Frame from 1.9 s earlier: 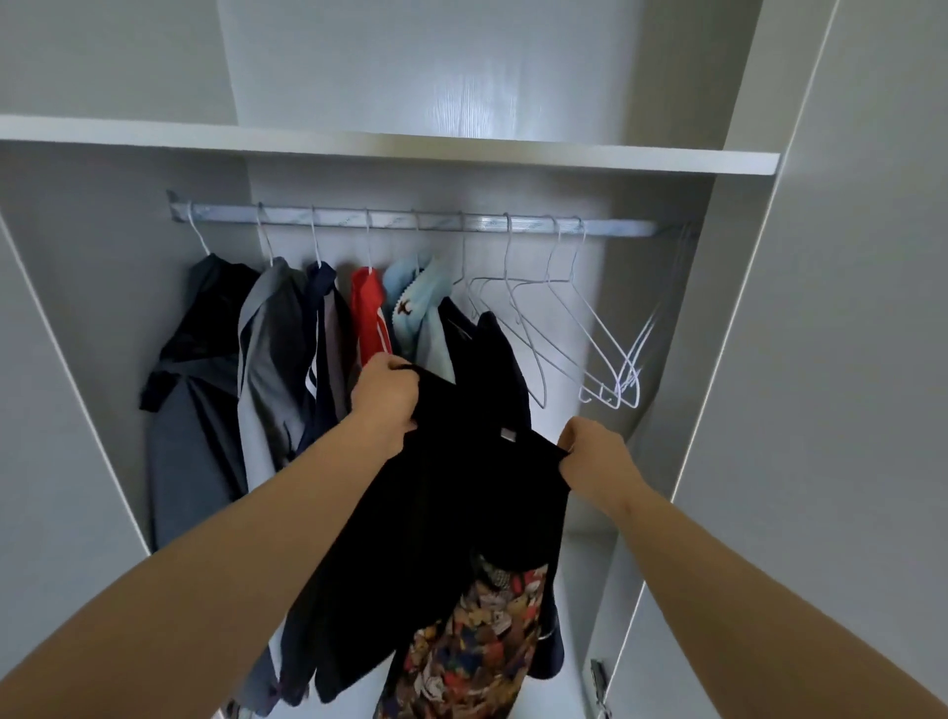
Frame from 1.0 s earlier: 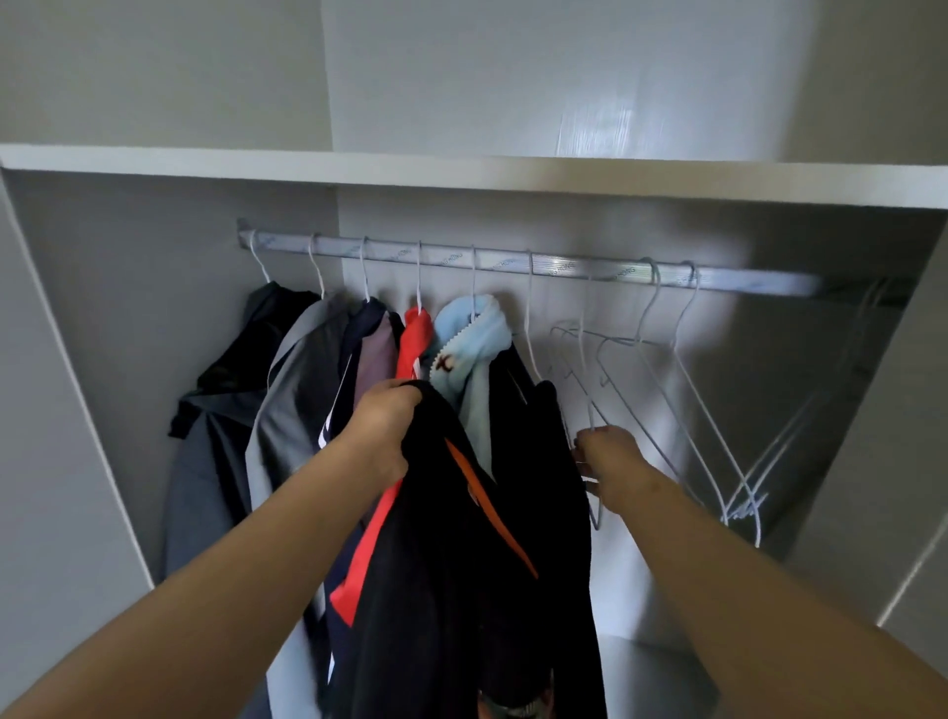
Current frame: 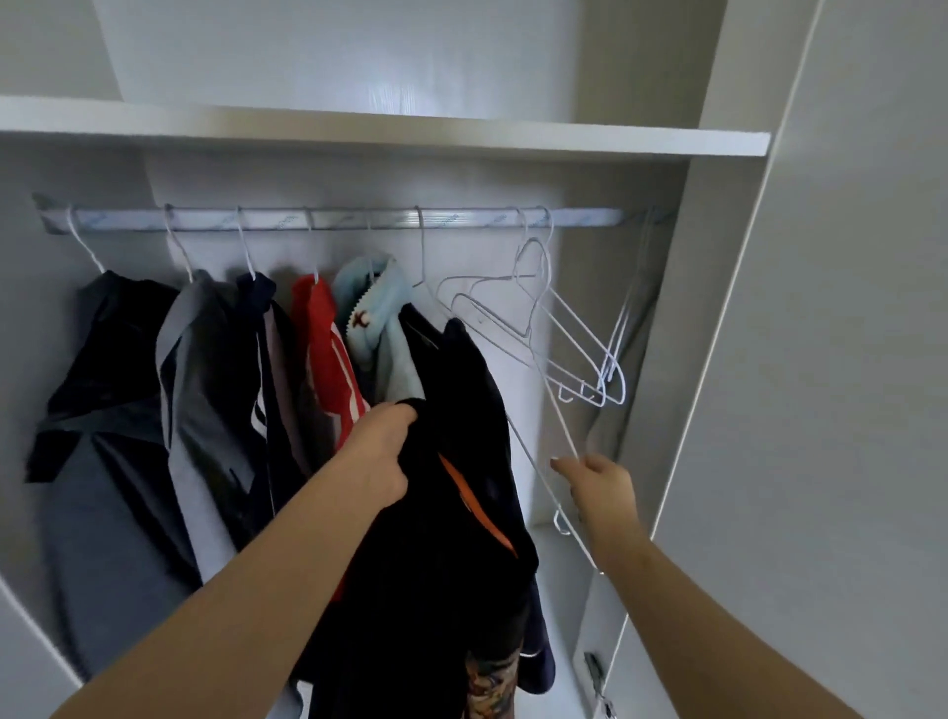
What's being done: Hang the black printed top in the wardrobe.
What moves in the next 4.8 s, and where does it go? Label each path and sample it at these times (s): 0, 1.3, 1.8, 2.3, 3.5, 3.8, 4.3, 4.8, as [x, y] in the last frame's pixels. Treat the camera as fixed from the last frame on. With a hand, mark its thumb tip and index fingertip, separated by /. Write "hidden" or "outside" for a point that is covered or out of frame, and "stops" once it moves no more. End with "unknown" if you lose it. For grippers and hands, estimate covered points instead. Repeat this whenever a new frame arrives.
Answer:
black top with printed sleeve: [422, 578] outside [571, 688] [518, 694] outside outside outside [494, 657]
white wire hanger: [530, 400] [858, 582] [831, 604] [793, 661] [843, 699] [852, 673] [748, 481] [627, 390]
left hand: [432, 417]/[439, 417] [668, 494]/[719, 500] [562, 468]/[564, 461] [495, 451]/[516, 459] [750, 555]/[748, 548] [729, 534]/[711, 519] [647, 421]/[628, 412] [529, 340]/[518, 335]
right hand: [556, 470]/[593, 484] [848, 570]/[878, 620] [888, 531]/[786, 566] [802, 562]/[804, 622] [782, 566]/[815, 639] [823, 522]/[826, 563] [685, 579]/[715, 592] [584, 613]/[594, 606]

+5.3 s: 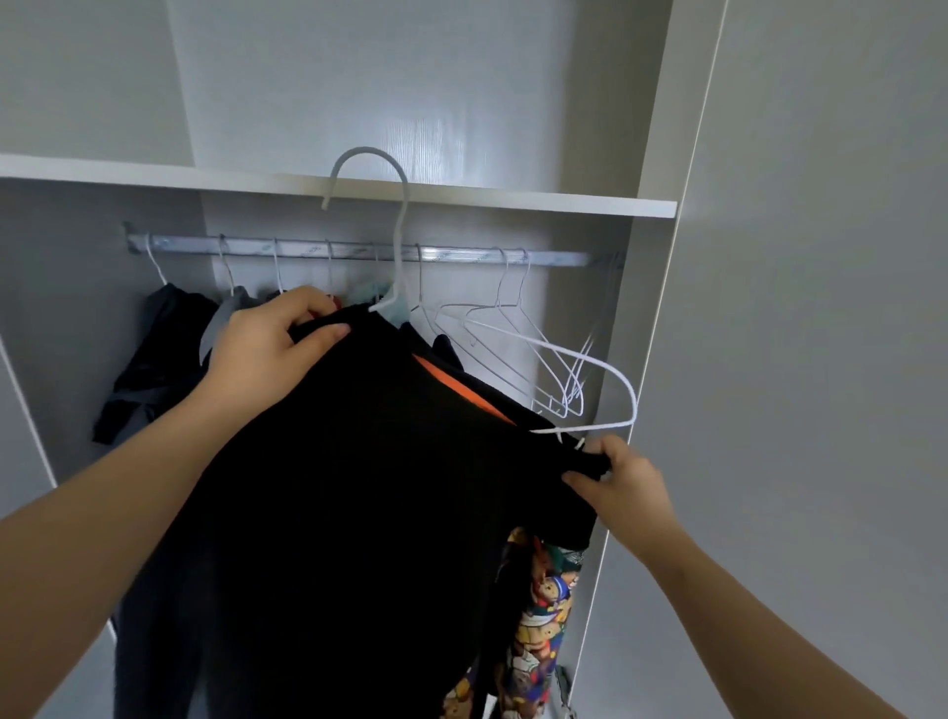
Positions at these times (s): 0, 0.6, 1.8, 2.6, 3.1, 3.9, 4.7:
black top with printed sleeve: [363, 534] [370, 546] [454, 566] [529, 631] [642, 705] [624, 557] [456, 357]
white wire hanger: [415, 334] [390, 358] [555, 394] [616, 443] [666, 536] [606, 443] [445, 277]
left hand: [339, 325]/[335, 314] [325, 377]/[306, 384] [394, 396]/[383, 398] [526, 426]/[503, 435] [548, 502]/[546, 492] [509, 417]/[510, 411] [437, 331]/[437, 324]
right hand: [565, 473]/[581, 469] [627, 448]/[610, 437] [583, 405]/[609, 444] [640, 453]/[676, 496] [676, 548]/[718, 577] [620, 484]/[623, 496] [474, 314]/[478, 308]

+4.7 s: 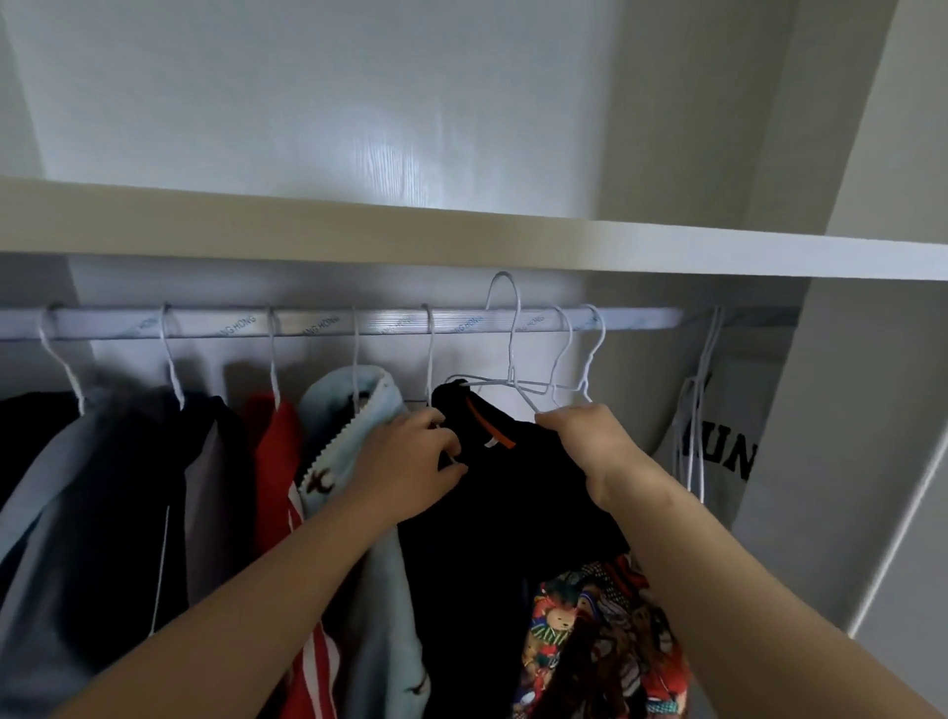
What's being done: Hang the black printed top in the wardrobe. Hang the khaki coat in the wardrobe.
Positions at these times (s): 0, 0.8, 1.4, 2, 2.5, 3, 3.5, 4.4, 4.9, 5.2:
black top with printed sleeve: [541, 563] [519, 578] [507, 611] [596, 648] [596, 648] hidden hidden hidden hidden hidden
white wire hanger: [511, 397] [480, 415] [481, 427] [528, 455] hidden hidden hidden hidden hidden hidden
left hand: [467, 457]/[463, 439] [437, 453]/[418, 471] [471, 489]/[453, 461] outside unknown
right hand: [535, 430]/[545, 424] [516, 424]/[514, 444] [516, 482]/[512, 485] outside unknown

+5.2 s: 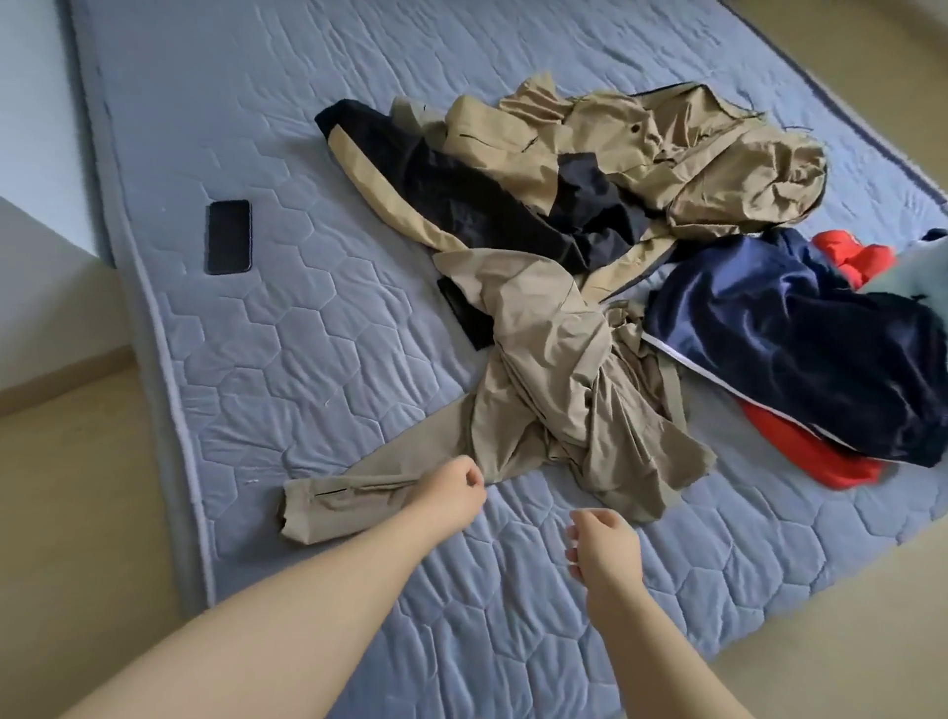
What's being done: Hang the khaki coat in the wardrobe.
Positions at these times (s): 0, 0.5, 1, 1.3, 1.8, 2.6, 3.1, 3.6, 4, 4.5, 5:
khaki hooded coat: [563, 385] [562, 374] [523, 436] [451, 489] [431, 491] [219, 579] outside hidden hidden hidden hidden
left hand: [472, 478]/[479, 486] [499, 445]/[509, 419] [432, 519]/[453, 516] [317, 582]/[345, 577] [439, 585]/[445, 562] outside unknown
right hand: [577, 515]/[566, 512] [584, 455]/[603, 415] [557, 554]/[540, 524] [460, 645]/[441, 634] [479, 546]/[462, 548] [167, 394]/[143, 418] unknown

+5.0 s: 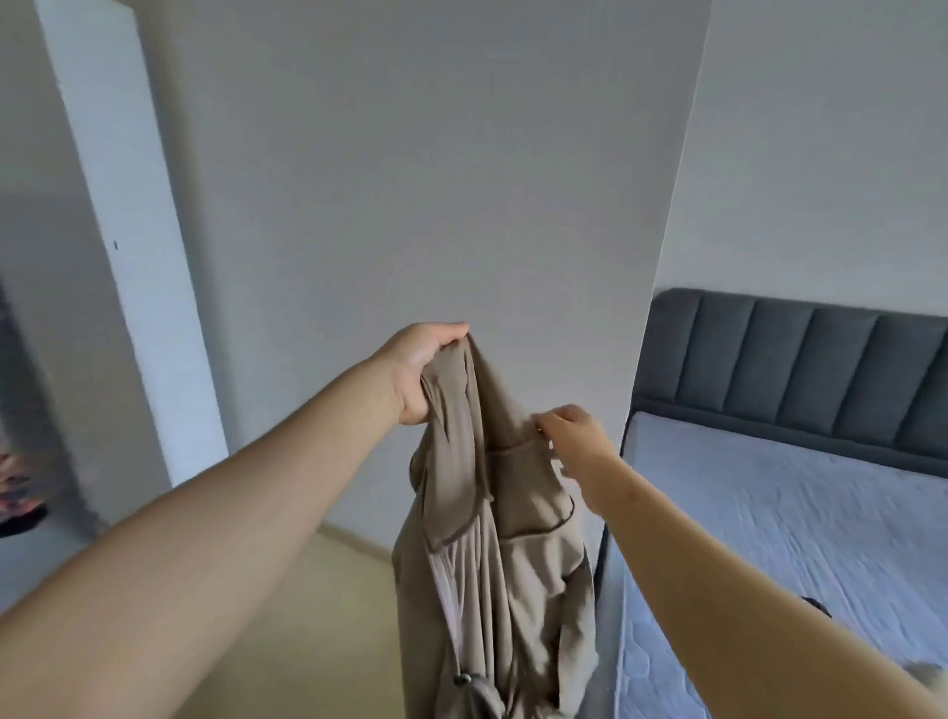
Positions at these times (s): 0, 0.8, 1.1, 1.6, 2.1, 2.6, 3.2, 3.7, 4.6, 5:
khaki hooded coat: [489, 549] [108, 492] [31, 482] outside outside outside outside outside outside outside
left hand: [473, 333]/[475, 353] [57, 348]/[29, 347] outside outside outside outside outside outside outside outside
right hand: [531, 416]/[533, 431] [182, 349]/[157, 358] [106, 324]/[73, 329] [24, 289]/outside outside outside outside outside outside outside

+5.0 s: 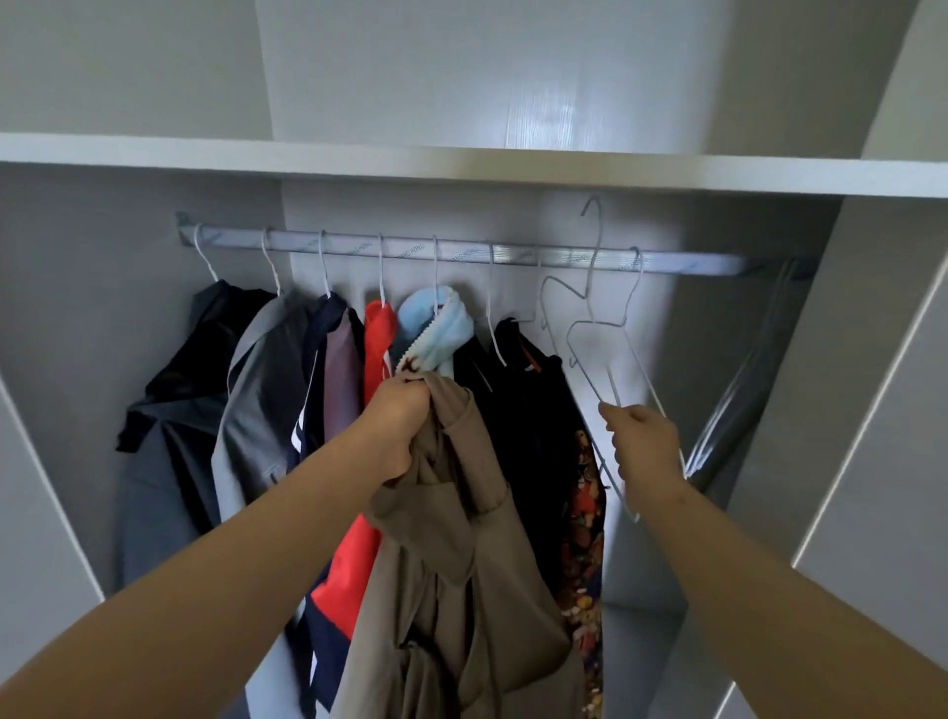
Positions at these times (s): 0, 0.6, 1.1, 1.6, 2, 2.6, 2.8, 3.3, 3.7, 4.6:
khaki hooded coat: [452, 563] outside outside outside outside outside outside outside outside outside
white wire hanger: [592, 371] [599, 540] outside outside outside outside outside outside outside [373, 551]
left hand: [437, 389]/[447, 381] [468, 489]/[481, 439] [649, 540]/[718, 557] [575, 584]/[573, 506] [453, 562]/[467, 626] [550, 647]/[579, 703] [628, 670]/outside outside [714, 716]/[694, 690] [183, 449]/[190, 476]
right hand: [600, 408]/[607, 426] [646, 687]/outside outside outside outside outside outside outside unknown

